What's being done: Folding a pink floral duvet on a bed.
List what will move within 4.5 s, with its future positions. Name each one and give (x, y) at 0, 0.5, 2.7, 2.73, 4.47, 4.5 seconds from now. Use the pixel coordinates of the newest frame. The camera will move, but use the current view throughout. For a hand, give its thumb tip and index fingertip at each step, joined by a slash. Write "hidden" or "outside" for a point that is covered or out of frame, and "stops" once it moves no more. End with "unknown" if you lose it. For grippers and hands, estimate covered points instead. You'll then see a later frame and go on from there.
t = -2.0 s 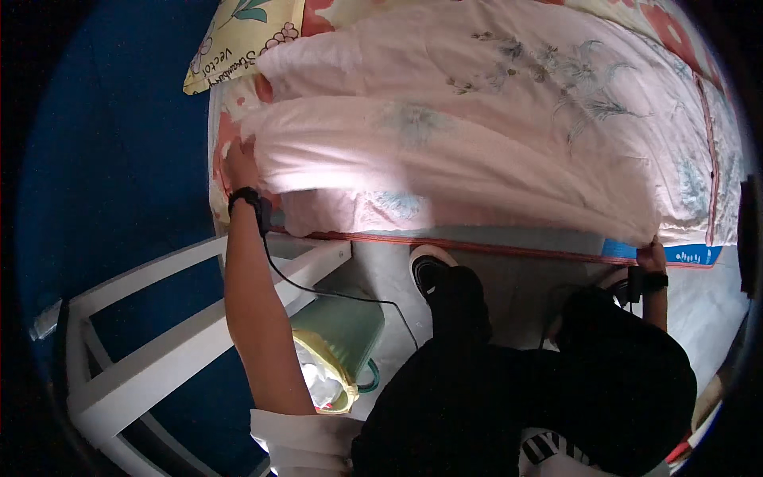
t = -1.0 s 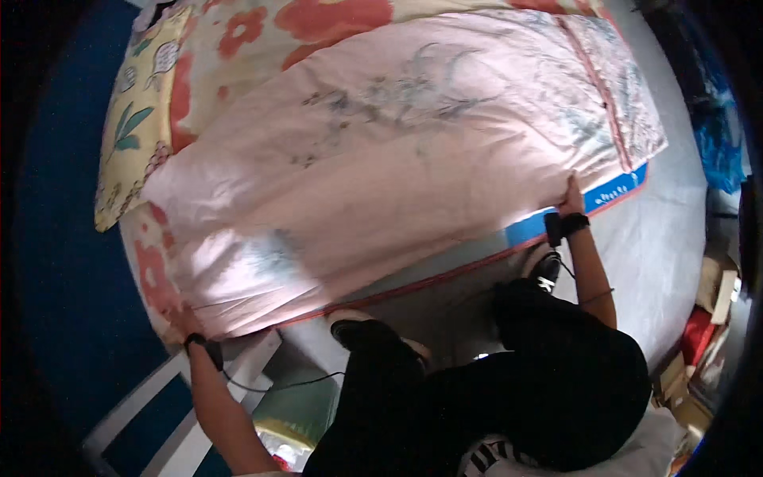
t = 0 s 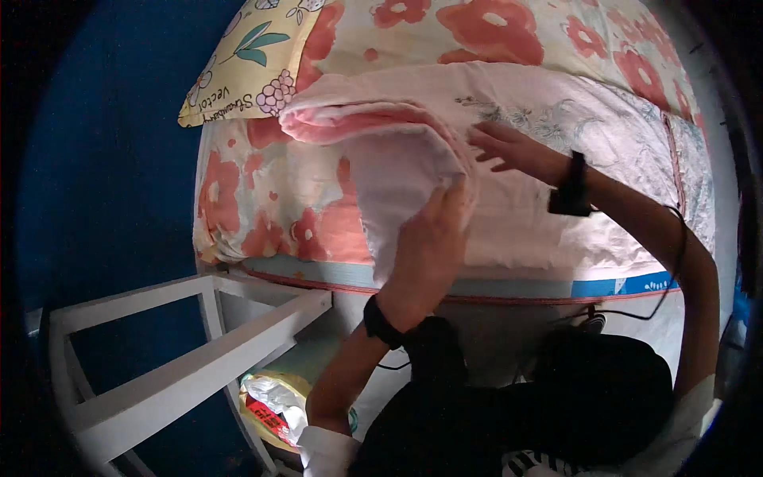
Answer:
pink floral duvet: (507, 173) (549, 164) (589, 166) (588, 166) (564, 188) (567, 187)
left hand: (463, 227)/(460, 181) (504, 259)/(513, 222) (540, 244)/(544, 233) (541, 252)/(545, 241) (482, 278)/(493, 255) (485, 276)/(498, 254)
right hand: (477, 133)/(470, 137) (443, 162)/(453, 112) (547, 60)/(549, 67) (548, 61)/(550, 68) (538, 87)/(538, 100) (530, 94)/(531, 109)

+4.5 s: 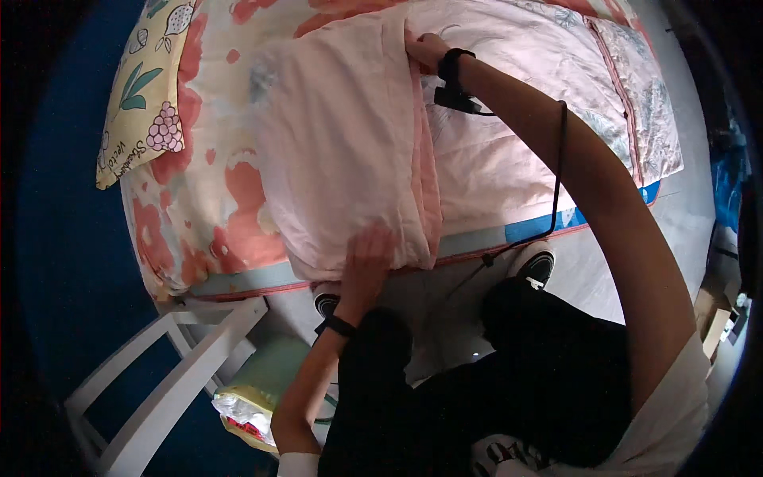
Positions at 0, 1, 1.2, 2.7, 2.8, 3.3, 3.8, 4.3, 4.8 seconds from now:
pink floral duvet: (459, 131) (454, 141) (437, 145) (314, 173) (334, 159) (303, 181) (337, 165) (335, 161) (331, 152)
left hand: (383, 255)/(386, 231) (404, 245)/(404, 222) (376, 245)/(364, 221) (209, 287)/(207, 294) (211, 285)/(211, 292) (193, 258)/(190, 254) (204, 263)/(187, 259) (171, 244)/(170, 246) (175, 183)/(164, 185)
right hand: (395, 39)/(405, 55) (359, 64)/(357, 58) (241, 69)/(246, 78) (230, 228)/(246, 198) (239, 220)/(259, 191) (213, 253)/(216, 243) (254, 286)/(239, 262) (311, 172)/(307, 154) (300, 134)/(298, 122)

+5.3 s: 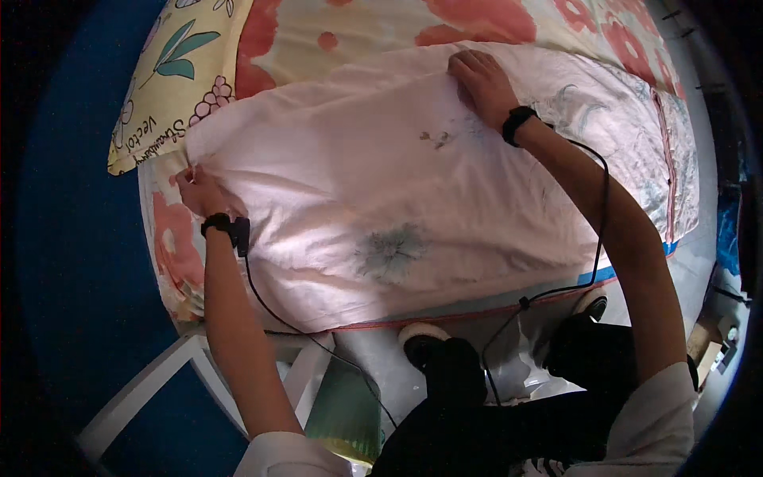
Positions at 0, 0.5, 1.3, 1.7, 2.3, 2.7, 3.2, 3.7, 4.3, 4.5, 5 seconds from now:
pink floral duvet: (435, 179) (433, 172) (471, 165) (502, 158) (531, 177) (531, 177) (531, 177) (484, 195) (510, 184) (510, 195) (546, 171)
left hand: (201, 167)/(191, 167) (217, 121)/(218, 135) (223, 144)/(220, 155) (214, 155)/(211, 160) (341, 157)/(319, 146) (399, 212)/(390, 183) (379, 308)/(341, 313) (323, 300)/(327, 296) (294, 311)/(252, 309) (255, 326)/(240, 297) (581, 309)/(610, 281)
right hand: (460, 79)/(451, 67) (465, 64)/(462, 56) (529, 49)/(531, 44) (565, 63)/(567, 60) (585, 84)/(589, 67) (609, 205)/(615, 179) (563, 295)/(558, 274) (544, 296)/(534, 283) (549, 295)/(535, 282) (546, 298)/(535, 284) (601, 141)/(550, 155)

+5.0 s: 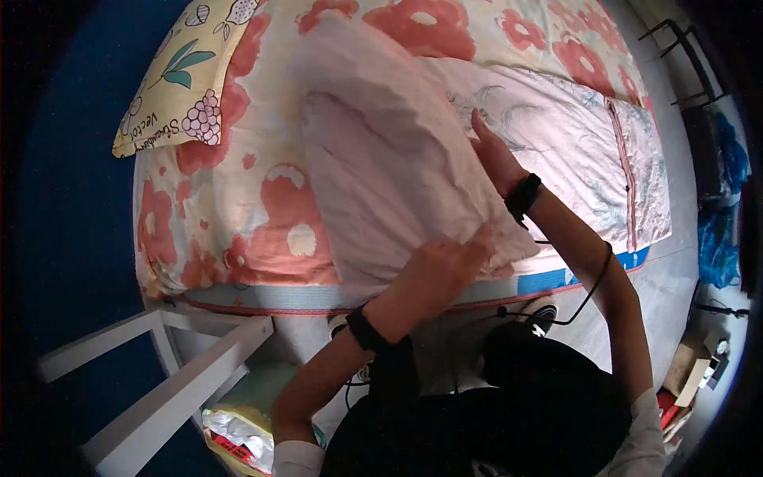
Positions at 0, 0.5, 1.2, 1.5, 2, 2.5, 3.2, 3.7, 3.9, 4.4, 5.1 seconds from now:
pink floral duvet: (471, 173) (477, 180) (490, 170) (494, 166) (507, 155) (519, 162) stops
left hand: (469, 271)/(491, 234) (495, 279)/(519, 264) (519, 264)/(537, 246) (527, 251)/(542, 234) (426, 223)/(395, 193) (445, 137)/(416, 92) (557, 85)/(555, 66) (566, 89)/(558, 68) (582, 109)/(575, 87) (463, 181)/(430, 161) (508, 224)/(487, 203)
right hand: (471, 111)/(430, 134) (461, 92)/(461, 88) (512, 93)/(511, 85) (531, 105)/(532, 106) (559, 199)/(560, 194) (593, 115)/(595, 98) (592, 84)/(590, 69) (601, 87)/(602, 75) (600, 91)/(603, 80) (575, 183)/(574, 168) (623, 182)/(617, 172)

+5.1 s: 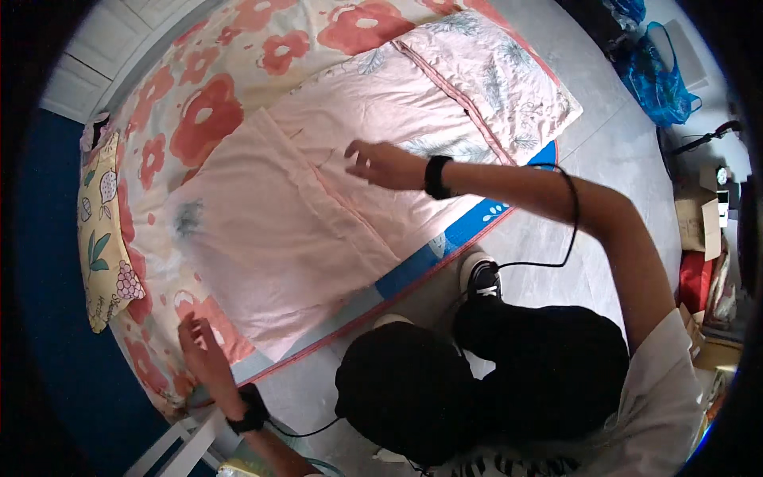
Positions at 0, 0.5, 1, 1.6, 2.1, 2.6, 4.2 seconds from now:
pink floral duvet: (364, 179) (364, 179) (364, 179) (364, 179) (364, 179) (364, 179) (386, 141)
right hand: (348, 172)/(352, 159) outside/(441, 3) (512, 68)/(519, 58) (526, 81)/(536, 75) (538, 82)/(548, 79) (469, 113)/(479, 87) (501, 125)/(499, 99)

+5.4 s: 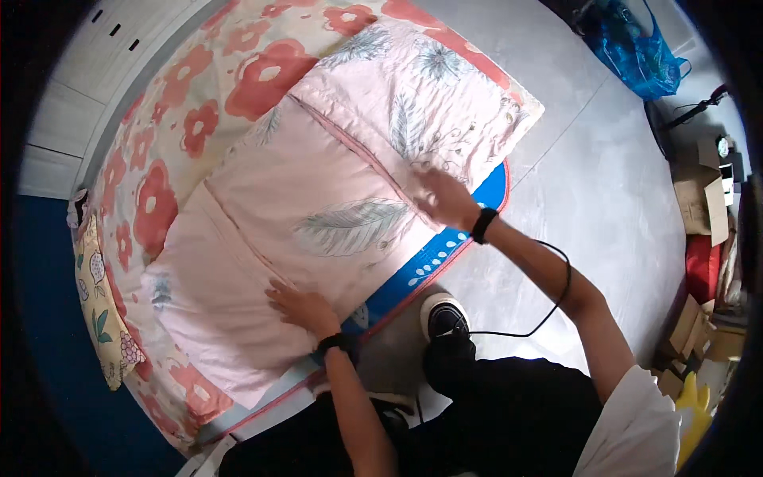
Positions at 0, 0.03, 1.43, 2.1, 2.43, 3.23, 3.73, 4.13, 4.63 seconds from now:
pink floral duvet: (322, 209) (322, 209) (236, 314) (216, 321) (218, 323) (191, 348) (210, 322) (206, 328) (215, 312)
left hand: (298, 292)/(269, 279) (302, 296)/(271, 284) (227, 314)/(234, 279) (219, 383)/(217, 369) (247, 380)/(231, 373) (204, 425)/(203, 419) (212, 406)/(216, 412) (178, 361)/(165, 365) (186, 359)/(179, 357)
right hand: (424, 187)/(421, 160) (427, 175)/(425, 150) (205, 291)/(200, 244) (174, 338)/(167, 313) (183, 297)/(183, 282) (132, 345)/(128, 335) (174, 332)/(157, 315) (201, 298)/(188, 276) (229, 241)/(230, 207)

